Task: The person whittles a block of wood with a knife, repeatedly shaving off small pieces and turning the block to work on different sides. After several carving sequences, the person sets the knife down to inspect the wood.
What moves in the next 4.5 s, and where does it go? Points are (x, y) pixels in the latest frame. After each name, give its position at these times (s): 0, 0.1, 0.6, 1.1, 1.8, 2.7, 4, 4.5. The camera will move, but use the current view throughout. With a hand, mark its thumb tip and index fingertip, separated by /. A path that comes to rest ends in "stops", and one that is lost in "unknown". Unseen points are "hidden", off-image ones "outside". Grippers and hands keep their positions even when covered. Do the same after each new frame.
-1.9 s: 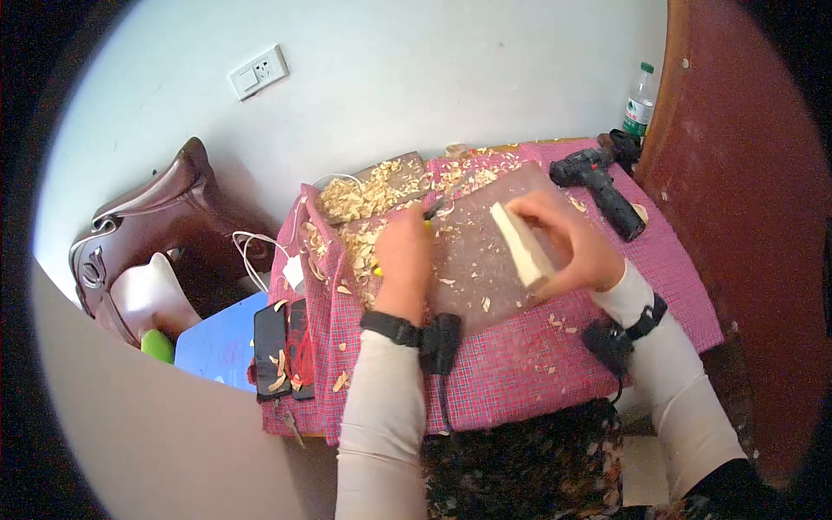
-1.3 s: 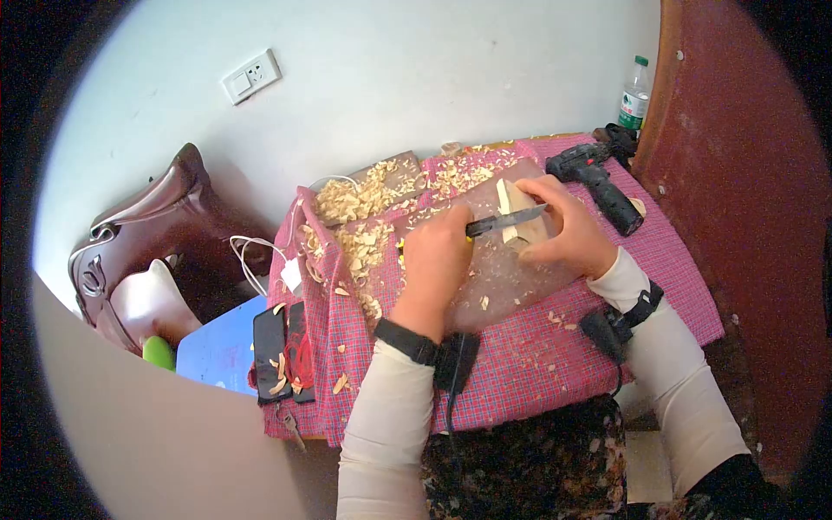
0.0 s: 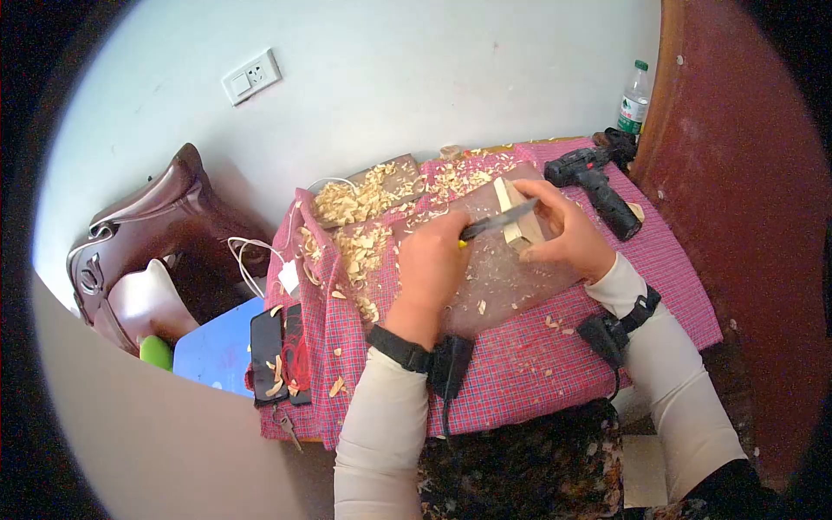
pale wooden block: (519, 214) (517, 215) (514, 241) (515, 224) (534, 214) (523, 194) (496, 236) (496, 250)
yellow-handled knife: (478, 229) (485, 231) (421, 208) (475, 223) (429, 214) (424, 213) (455, 237) (404, 225)
left hand: (466, 233)/(463, 219) (475, 238)/(473, 224) (422, 222)/(417, 213) (459, 229)/(457, 222) (431, 223)/(422, 216) (446, 217)/(438, 215) (448, 242)/(445, 228) (411, 226)/(402, 222)
right hand: (523, 255)/(517, 189) (523, 257)/(515, 191) (528, 288)/(503, 211) (530, 270)/(511, 195) (572, 215)/(513, 186) (565, 188)/(519, 171) (512, 251)/(481, 197) (512, 277)/(477, 212)

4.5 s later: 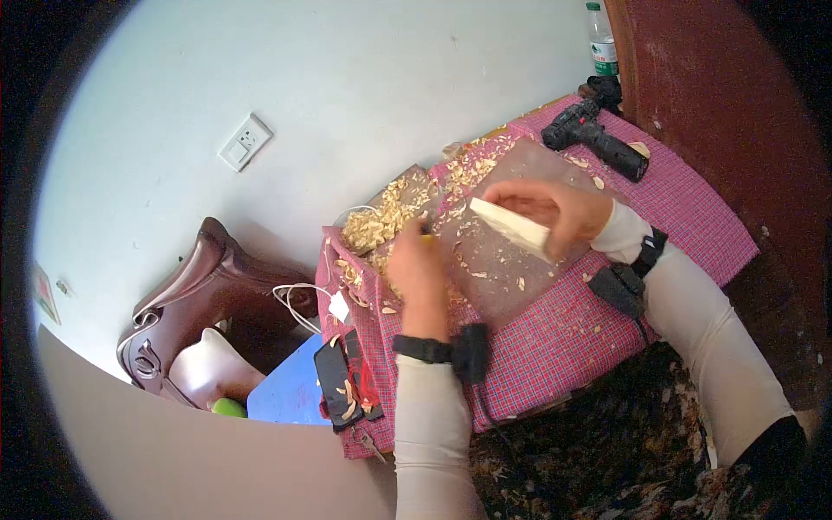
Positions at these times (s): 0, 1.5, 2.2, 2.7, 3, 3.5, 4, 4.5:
pale wooden block: (511, 227) (500, 229) (508, 214) (504, 206) (505, 211) (506, 211) (504, 201) (500, 214)
yellow-handled knife: (426, 230) (427, 227) (444, 232) (475, 232) (424, 228) (448, 227) (470, 229) (428, 228)
left hand: (433, 230)/(424, 228) (431, 232)/(423, 229) (442, 233)/(433, 228) (468, 236)/(463, 224) (427, 243)/(420, 234) (439, 237)/(434, 228) (464, 235)/(458, 221) (428, 233)/(421, 225)
right hand: (532, 247)/(484, 198) (521, 259)/(479, 202) (524, 250)/(490, 194) (517, 241)/(491, 158) (523, 248)/(489, 147) (523, 243)/(492, 142) (520, 238)/(496, 137) (523, 254)/(484, 153)

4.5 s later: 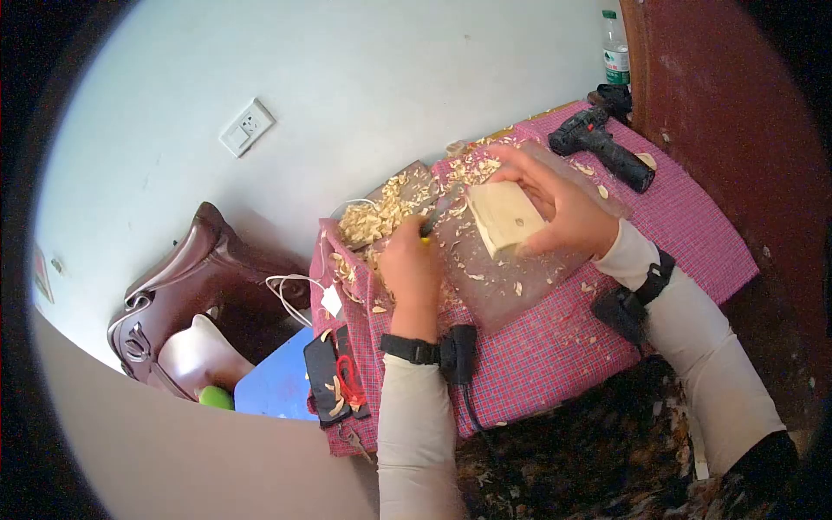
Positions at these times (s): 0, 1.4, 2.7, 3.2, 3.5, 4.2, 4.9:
pale wooden block: (504, 217) (516, 170) (637, 425) (552, 237) (501, 179) (500, 208) (488, 205)
yellow-handled knife: (428, 226) (434, 224) (557, 397) (498, 242) (483, 184) (473, 219) (462, 220)
left hand: (427, 231)/(420, 223) (441, 223)/(431, 224) (560, 409)/(548, 396) (504, 250)/(486, 243) (482, 190)/(467, 177) (465, 223)/(459, 220) (453, 221)/(445, 219)
right hand: (525, 259)/(491, 153) (553, 144)/(500, 155) (661, 469)/(604, 349) (574, 263)/(511, 187) (515, 184)/(471, 148) (495, 227)/(477, 177) (492, 243)/(472, 188)

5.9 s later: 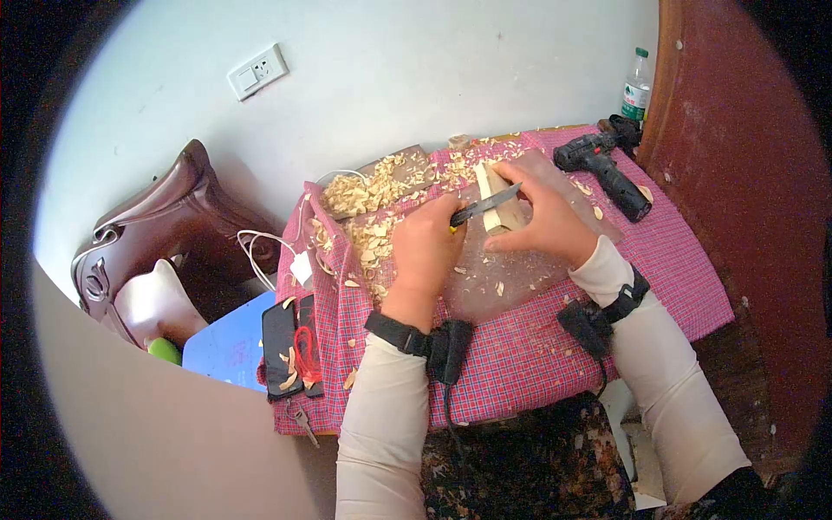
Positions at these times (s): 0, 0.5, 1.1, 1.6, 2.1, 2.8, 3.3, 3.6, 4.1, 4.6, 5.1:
pale wooden block: (498, 199) (496, 215) (501, 211) (504, 198) (504, 194) (493, 220) (501, 205) (501, 209) (499, 213) (498, 193) (501, 215)
yellow-handled knife: (468, 212) (414, 198) (437, 203) (444, 205) (466, 212) (408, 198) (463, 210) (443, 204) (454, 206) (475, 214) (448, 204)
left hand: (460, 218)/(457, 208) (416, 208)/(410, 197) (428, 214)/(423, 211) (443, 216)/(436, 205) (457, 225)/(454, 207) (410, 206)/(404, 195) (451, 217)/(451, 202) (441, 214)/(435, 198) (442, 209)/(438, 200) (468, 217)/(465, 202) (442, 205)/(436, 196)
right hand: (493, 244)/(496, 165) (490, 263)/(490, 178) (490, 257)/(495, 169) (488, 241)/(504, 160) (488, 241)/(505, 160) (486, 270)/(484, 180) (487, 250)/(498, 171) (490, 256)/(494, 178) (488, 258)/(480, 191) (495, 236)/(493, 167) (501, 259)/(480, 190)

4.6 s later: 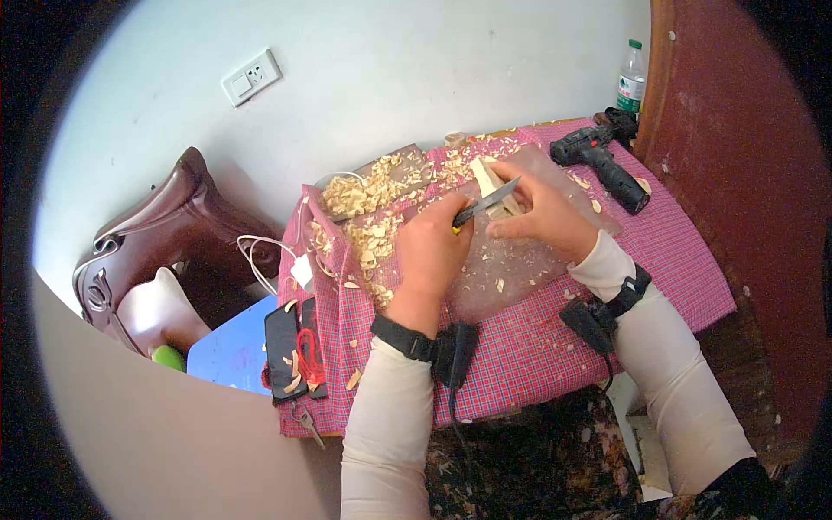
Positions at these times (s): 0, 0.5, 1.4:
pale wooden block: (494, 190) (498, 211) (489, 224)
yellow-handled knife: (472, 212) (445, 202) (418, 203)
left hand: (465, 215)/(462, 200) (439, 204)/(433, 195) (418, 216)/(412, 208)
right hand: (492, 233)/(489, 164) (499, 256)/(477, 187) (489, 268)/(476, 186)

